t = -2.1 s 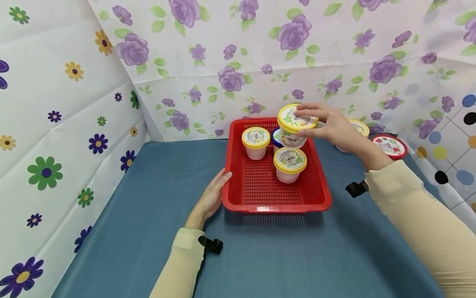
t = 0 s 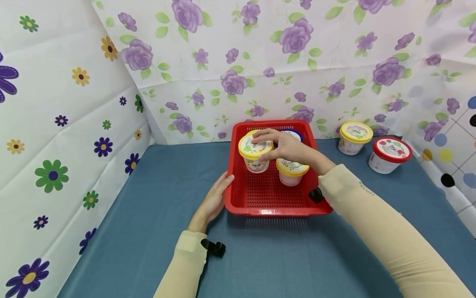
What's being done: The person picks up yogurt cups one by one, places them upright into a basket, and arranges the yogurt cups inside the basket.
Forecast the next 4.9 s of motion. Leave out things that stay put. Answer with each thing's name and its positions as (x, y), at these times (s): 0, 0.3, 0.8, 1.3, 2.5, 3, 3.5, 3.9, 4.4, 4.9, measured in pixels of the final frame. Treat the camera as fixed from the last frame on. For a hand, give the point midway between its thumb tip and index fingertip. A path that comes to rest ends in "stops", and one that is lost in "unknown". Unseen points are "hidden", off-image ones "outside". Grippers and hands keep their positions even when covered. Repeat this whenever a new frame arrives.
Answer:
yogurt cup with yellow lid: (256, 152) (257, 160) (257, 163) (256, 166) stops
right hand: (252, 149) (253, 157) (252, 161) (250, 168) (254, 171) (255, 170) (256, 170) (256, 170) (258, 164) (260, 153)

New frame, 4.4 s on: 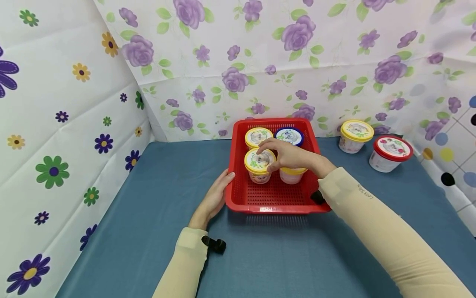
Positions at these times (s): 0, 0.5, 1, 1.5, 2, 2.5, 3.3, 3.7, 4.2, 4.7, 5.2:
right hand: (259, 162) (260, 151) (262, 149) (272, 143) (295, 138) (321, 136) (357, 137) (369, 139) (380, 144) (385, 147) (384, 148)

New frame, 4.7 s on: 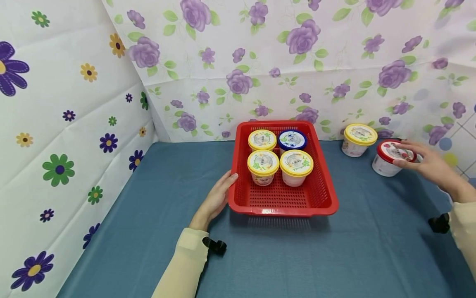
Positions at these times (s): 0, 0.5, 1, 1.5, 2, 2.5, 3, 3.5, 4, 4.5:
yogurt cup with red lid: (393, 158) (393, 157) (393, 157) (392, 157) (393, 158) (394, 157) (397, 153) (393, 148) (383, 146) (375, 145)
right hand: (389, 151) (388, 152) (386, 153) (386, 154) (387, 153) (386, 153) (389, 149) (384, 144) (375, 141) (370, 140)

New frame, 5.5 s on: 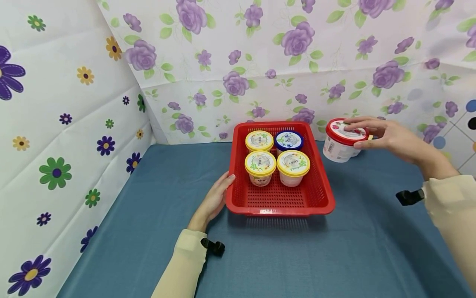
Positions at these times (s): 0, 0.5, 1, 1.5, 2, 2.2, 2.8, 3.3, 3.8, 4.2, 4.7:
yogurt cup with red lid: (344, 140) (330, 141) (317, 145) (308, 150) (298, 158) (295, 163) (291, 169) (293, 175) (294, 184) (296, 188) (292, 193)
right hand: (344, 135) (332, 137) (319, 141) (310, 144) (300, 154) (298, 158) (292, 164) (293, 170) (293, 179) (295, 185) (297, 189)

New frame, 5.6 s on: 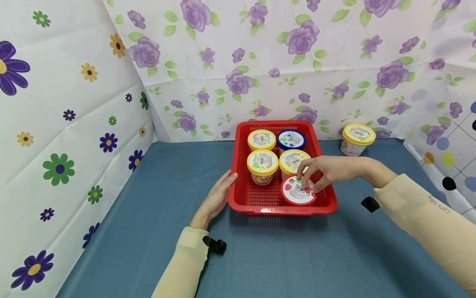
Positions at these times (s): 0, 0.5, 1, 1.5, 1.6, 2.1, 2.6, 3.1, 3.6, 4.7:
right hand: (303, 190) (296, 187) (289, 187) (291, 189) (292, 189) (294, 191) (297, 193) (298, 193) (296, 192) (305, 159)

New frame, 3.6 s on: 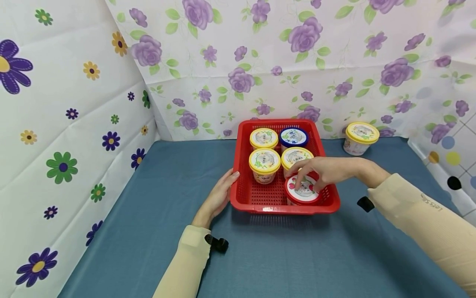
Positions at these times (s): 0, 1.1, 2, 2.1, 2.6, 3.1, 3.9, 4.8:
right hand: (298, 191) (308, 158) (337, 138) (340, 136) (346, 135) (353, 132) stops

